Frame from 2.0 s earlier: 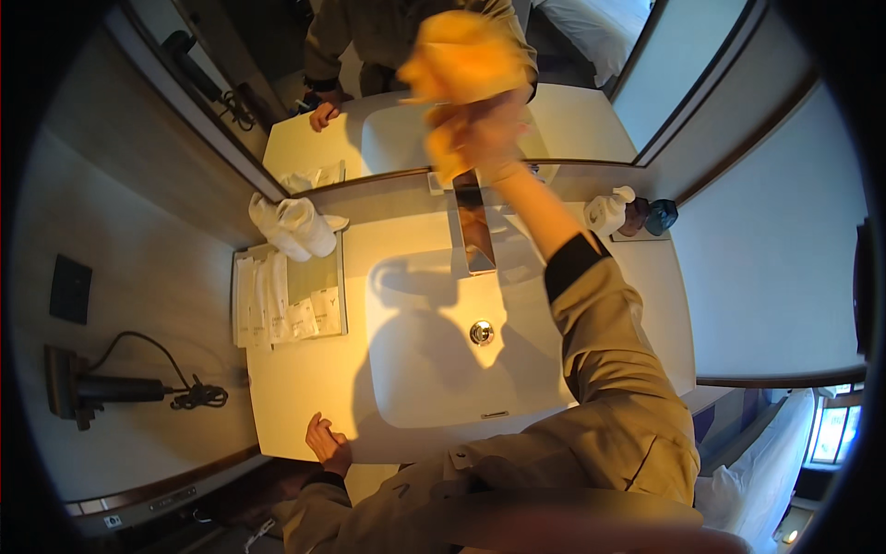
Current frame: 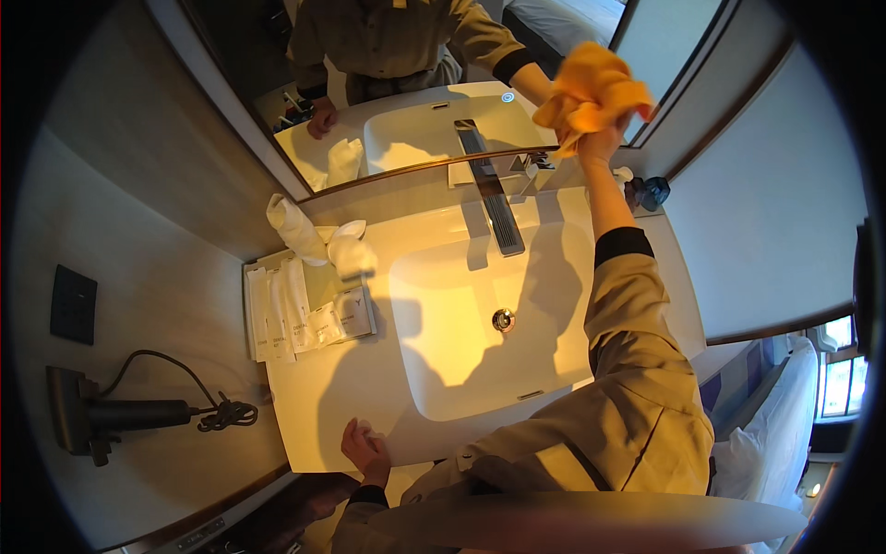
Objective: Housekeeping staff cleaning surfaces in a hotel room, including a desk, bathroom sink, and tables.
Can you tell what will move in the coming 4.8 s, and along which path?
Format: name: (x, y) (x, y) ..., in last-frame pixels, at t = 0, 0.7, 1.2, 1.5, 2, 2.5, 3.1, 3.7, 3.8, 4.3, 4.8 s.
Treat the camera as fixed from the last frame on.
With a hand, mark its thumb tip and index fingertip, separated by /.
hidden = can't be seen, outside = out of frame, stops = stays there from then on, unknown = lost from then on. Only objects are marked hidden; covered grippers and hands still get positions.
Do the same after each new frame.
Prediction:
orange cleaning cloth: (595, 94) (605, 125) (496, 163) (494, 157) (564, 148) (598, 150) (651, 287) stops
white hand towel: (349, 251) (459, 270) (458, 267) (456, 269) (469, 276) (490, 300) (512, 419) (404, 489) (388, 482) (369, 474) (378, 478)
left hand: (370, 438)/(364, 427) (406, 309)/(426, 274) (426, 293)/(436, 273) (427, 286)/(436, 267) (432, 287)/(437, 276) (435, 338)/(431, 312) (457, 395)/(437, 340) (368, 452)/(376, 432) (377, 454)/(371, 442) (399, 455)/(378, 438) (406, 455)/(404, 451)
right hand: (576, 106)/(582, 91) (589, 139)/(595, 124) (500, 180)/(496, 165) (507, 176)/(501, 167) (558, 170)/(556, 158) (603, 168)/(595, 159) (557, 333)/(534, 289) (415, 399)/(404, 393) (398, 385)/(388, 377) (424, 433)/(416, 417) (441, 448)/(430, 439)

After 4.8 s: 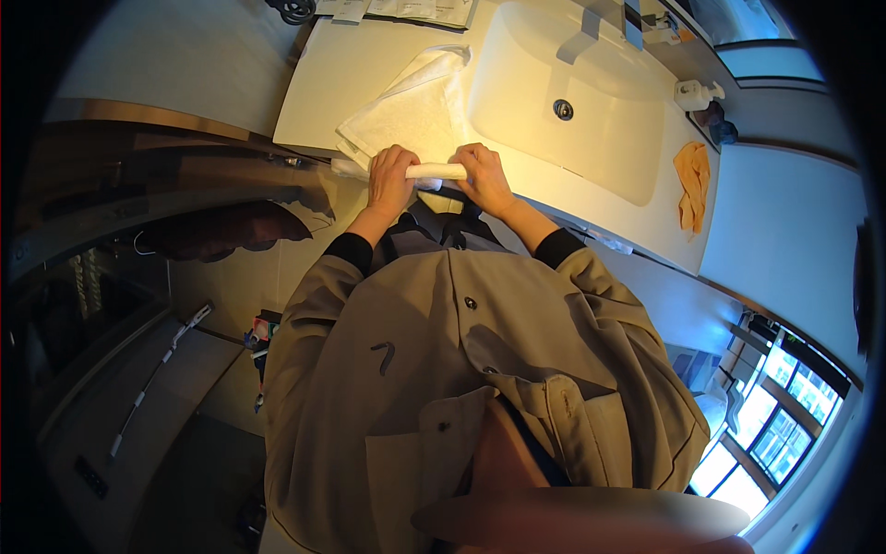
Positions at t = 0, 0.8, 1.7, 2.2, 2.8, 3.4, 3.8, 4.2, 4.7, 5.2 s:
white hand towel: (418, 127) (442, 127) (455, 122) (453, 121) (462, 115) (476, 125) (464, 116) (442, 91) (419, 71) outside
left hand: (413, 171)/(416, 162) (468, 183)/(457, 177) (465, 170)/(467, 155) (460, 162)/(457, 145) (459, 154)/(453, 135) (455, 149)/(448, 136) (439, 129)/(432, 121) (410, 103)/(406, 96) (390, 81)/(390, 66) (455, 51)/(447, 23)
right hand: (457, 177)/(455, 159) (490, 180)/(487, 167) (481, 154)/(479, 139) (477, 158)/(470, 145) (472, 147)/(468, 128) (474, 149)/(466, 125) (461, 136)/(451, 119) (444, 113)/(431, 90) (435, 106)/(415, 80) (465, 39)/(469, 23)

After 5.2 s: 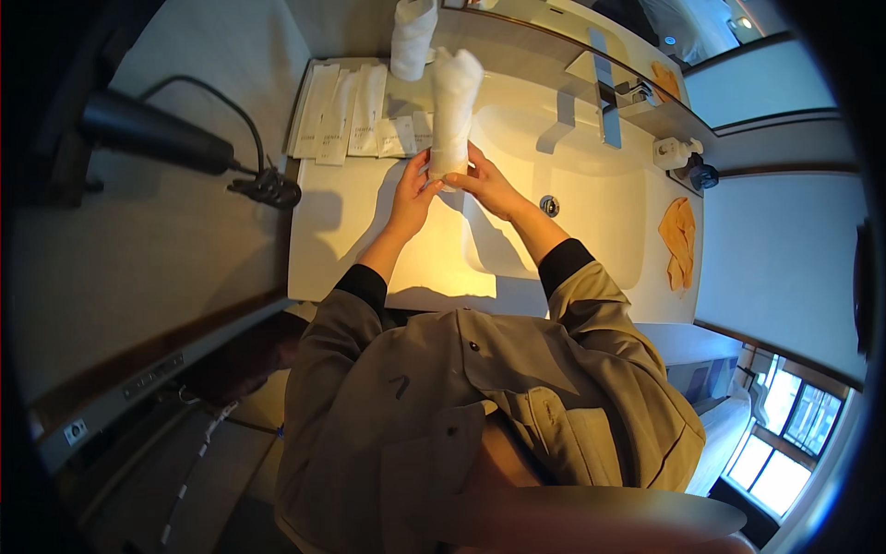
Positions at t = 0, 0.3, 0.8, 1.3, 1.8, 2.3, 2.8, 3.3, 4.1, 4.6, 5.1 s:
orange cleaning cloth: (677, 240) (677, 240) (677, 240) (677, 240) (677, 240) (679, 240) (624, 175) (520, 108) (588, 173) (662, 318) (511, 195)
white hand towel: (453, 114) (459, 77) (453, 40) (440, 38) (445, 44) stops
left hand: (441, 183)/(428, 150) (455, 153)/(446, 115) (446, 103)/(435, 82) (412, 80)/(388, 52) (406, 77)/(380, 53) (415, 95)/(397, 78) (401, 253)/(392, 239) (397, 277)/(393, 266) (404, 272)/(404, 258) stops
right hand: (449, 176)/(450, 147) (438, 148)/(457, 113) (441, 97)/(449, 75) (428, 81)/(445, 67) (447, 104)/(466, 88) (653, 227)/(672, 224) (620, 168)/(628, 160) (481, 92)/(488, 87) (582, 177)/(580, 163) (658, 298)/(654, 296) (510, 204)/(499, 197)

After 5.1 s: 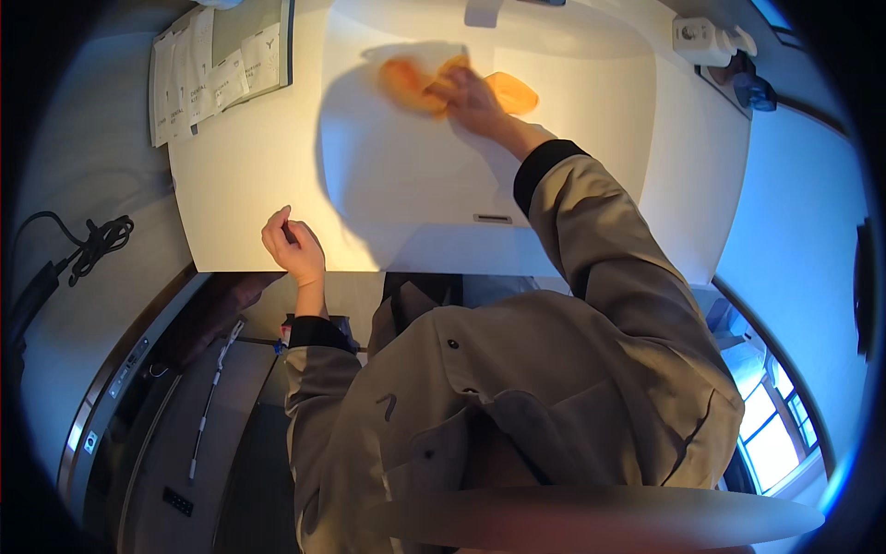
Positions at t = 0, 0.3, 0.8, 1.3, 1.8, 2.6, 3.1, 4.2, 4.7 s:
orange cleaning cloth: (450, 87) (568, 186) (542, 66) (644, 268) (533, 36) outside outside (574, 162) (717, 248)
left hand: (291, 222)/(288, 209) (292, 220)/(290, 206) (295, 214)/(293, 203) (299, 210)/(299, 204) (298, 225)/(299, 214) (306, 222)/(304, 214) (310, 220)/(309, 212) (282, 211)/(283, 203) (295, 190)/(297, 183)
right hand: (450, 99)/(434, 91) (578, 194)/(565, 195) (529, 84)/(526, 73) (621, 218)/(615, 229) (555, 51)/(544, 40) (580, 8)/outside outside (561, 169)/(554, 156) (700, 224)/(704, 212)

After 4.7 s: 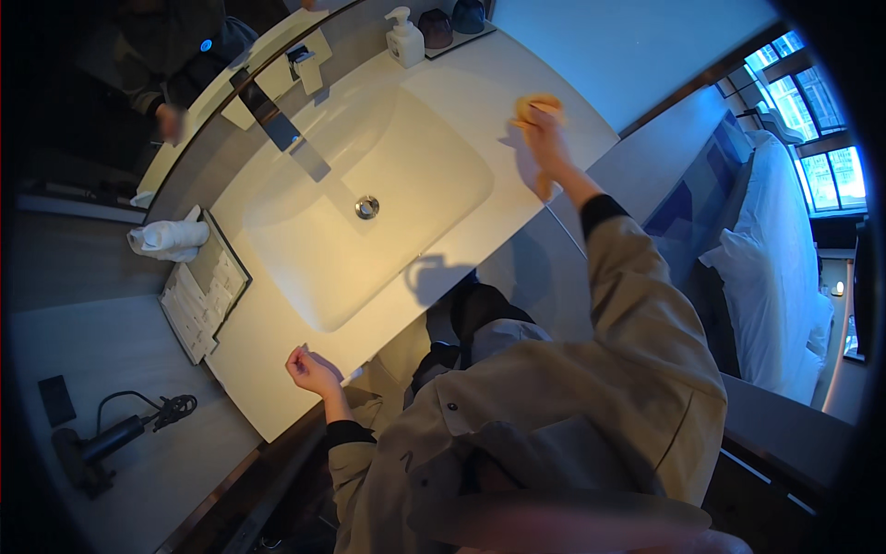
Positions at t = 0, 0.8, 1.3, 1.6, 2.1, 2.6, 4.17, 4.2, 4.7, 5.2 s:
orange cleaning cloth: (537, 114) (526, 66) (416, 82) (361, 116) (452, 152) (559, 143) (598, 251) (607, 252) (674, 248) (721, 187)
white soap pump bottle: (404, 40) (404, 42) (359, 135) (352, 156) (379, 78) (386, 38) (391, 36) (391, 36) (391, 36) hidden
left hand: (301, 354)/(299, 349) (417, 70)/(378, 50) (378, 159)/(330, 164) (377, 180)/(325, 187) (397, 102)/(351, 105) (407, 53)/(361, 60) (598, 235)/(595, 220) (602, 232)/(601, 219) (663, 219)/(667, 218) (723, 177)/(718, 188)
right hand: (529, 122)/(526, 113) (496, 67)/(495, 54) (388, 85)/(388, 68) (327, 131)/(316, 126) (448, 158)/(447, 162) (554, 159)/(541, 147) (607, 252)/(624, 222) (613, 257)/(638, 225) (689, 262)/(691, 249) (723, 188)/(733, 186)

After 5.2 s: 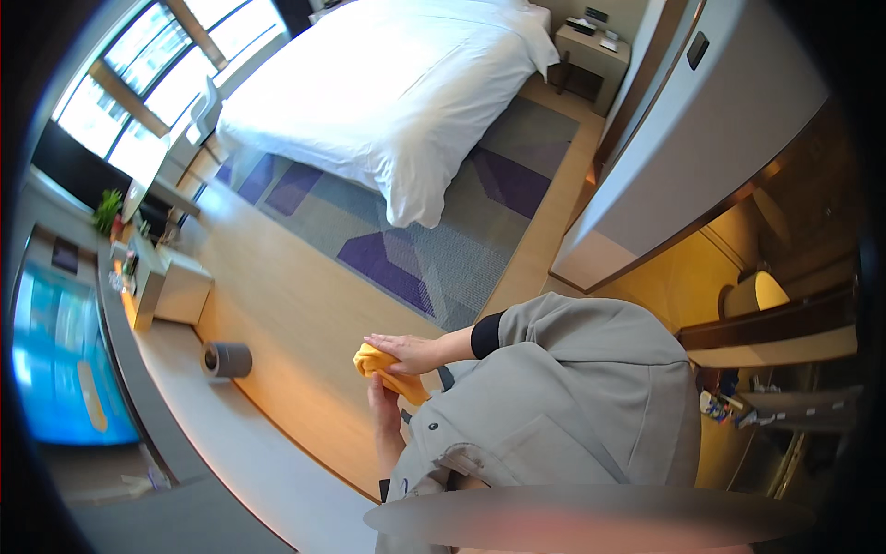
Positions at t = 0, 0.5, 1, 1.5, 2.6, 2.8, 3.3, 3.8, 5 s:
orange cleaning cloth: (385, 370) (323, 249) (287, 203) (230, 174) (157, 307) (150, 320) (158, 300) (140, 236) (144, 214)
left hand: (371, 375)/(384, 361) (310, 249)/(316, 241) (284, 199)/(291, 197) (212, 226)/(215, 223) (183, 292)/(185, 293) (182, 291)/(185, 293) (174, 291)/(177, 293) (162, 269)/(164, 270) (158, 229)/(160, 229)
right hand: (386, 367)/(364, 339) (333, 236)/(330, 232) (281, 200)/(283, 188) (226, 171)/(227, 166) (162, 305)/(154, 307) (150, 328)/(146, 328) (162, 294)/(156, 300) (144, 239)/(139, 235) (148, 209)/(143, 213)

